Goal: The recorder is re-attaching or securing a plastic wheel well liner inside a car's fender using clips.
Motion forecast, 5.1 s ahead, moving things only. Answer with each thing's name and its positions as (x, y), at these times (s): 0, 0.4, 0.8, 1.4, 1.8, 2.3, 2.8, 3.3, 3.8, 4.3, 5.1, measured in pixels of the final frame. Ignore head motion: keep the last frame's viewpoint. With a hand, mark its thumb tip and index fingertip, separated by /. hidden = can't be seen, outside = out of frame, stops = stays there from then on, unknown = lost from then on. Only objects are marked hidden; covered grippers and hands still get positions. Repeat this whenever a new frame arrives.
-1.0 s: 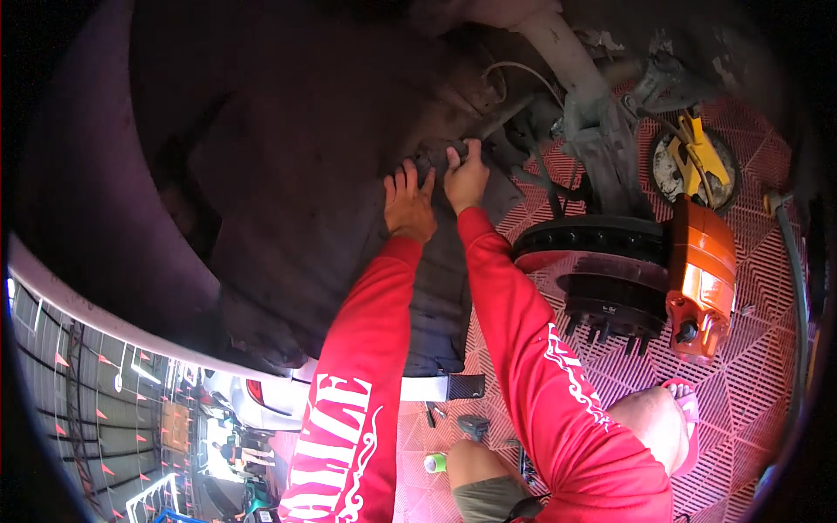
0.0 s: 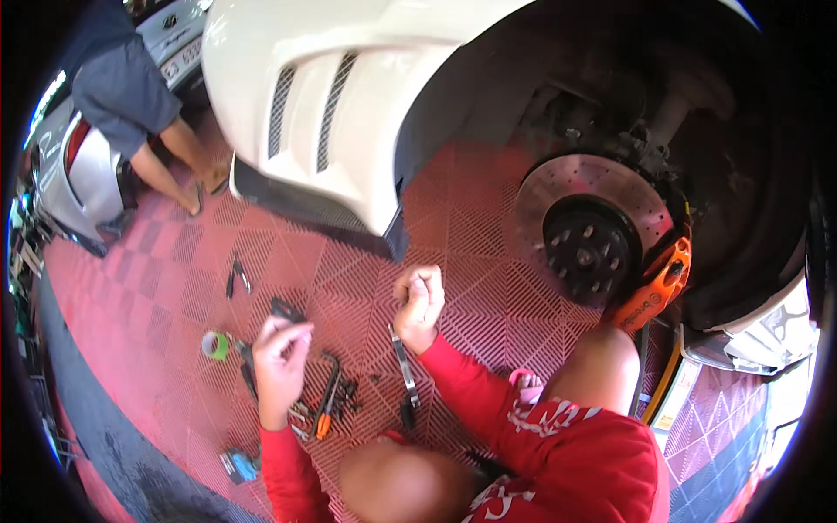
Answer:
small black plastic clip: hidden (368, 376) (368, 376) (382, 378) (397, 379) (395, 366) (311, 355) (441, 166) hidden hidden hidden
left hand: (308, 336)/(310, 326) (298, 350)/(298, 343) (357, 406)/(356, 403) (396, 380)/(400, 375) (406, 383)/(410, 379) (399, 371)/(402, 367) (328, 367)/(325, 362) (415, 266)/(399, 161) (528, 68)/(523, 58) (499, 60)/(484, 56) (501, 49)/(488, 44)
right hand: (413, 275)/(407, 281) (318, 304)/(330, 305) (401, 381)/(399, 374) (405, 383)/(396, 373) (415, 383)/(411, 375) (416, 373)/(413, 364) (328, 362)/(322, 354) (446, 193)/(460, 173) (504, 57)/(507, 63) (488, 59)/(500, 60) (492, 49)/(493, 52)

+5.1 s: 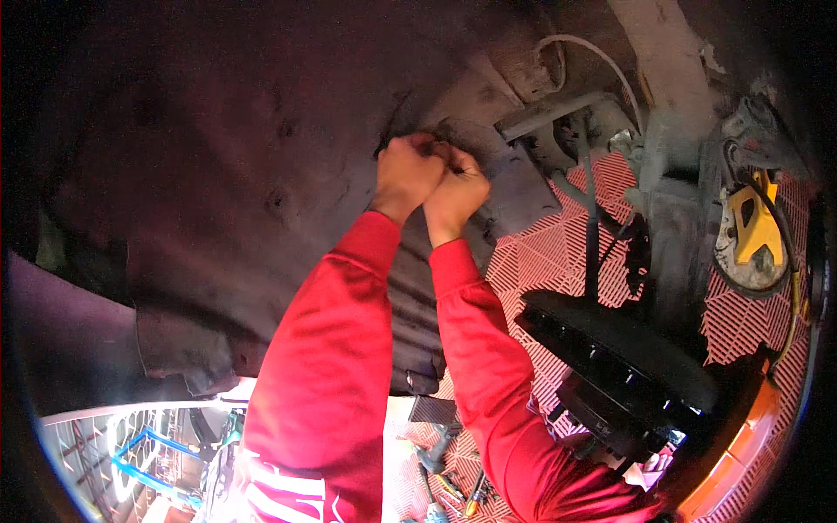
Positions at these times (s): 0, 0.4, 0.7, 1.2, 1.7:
left hand: (435, 147)/(430, 143) (396, 213)/(402, 207) (293, 451)/(281, 429) (224, 415)/(156, 399) (227, 383)/(182, 362)
right hand: (433, 151)/(442, 146) (429, 152)/(438, 148) (432, 148)/(442, 144) (443, 151)/(452, 144) (538, 156)/(528, 126)

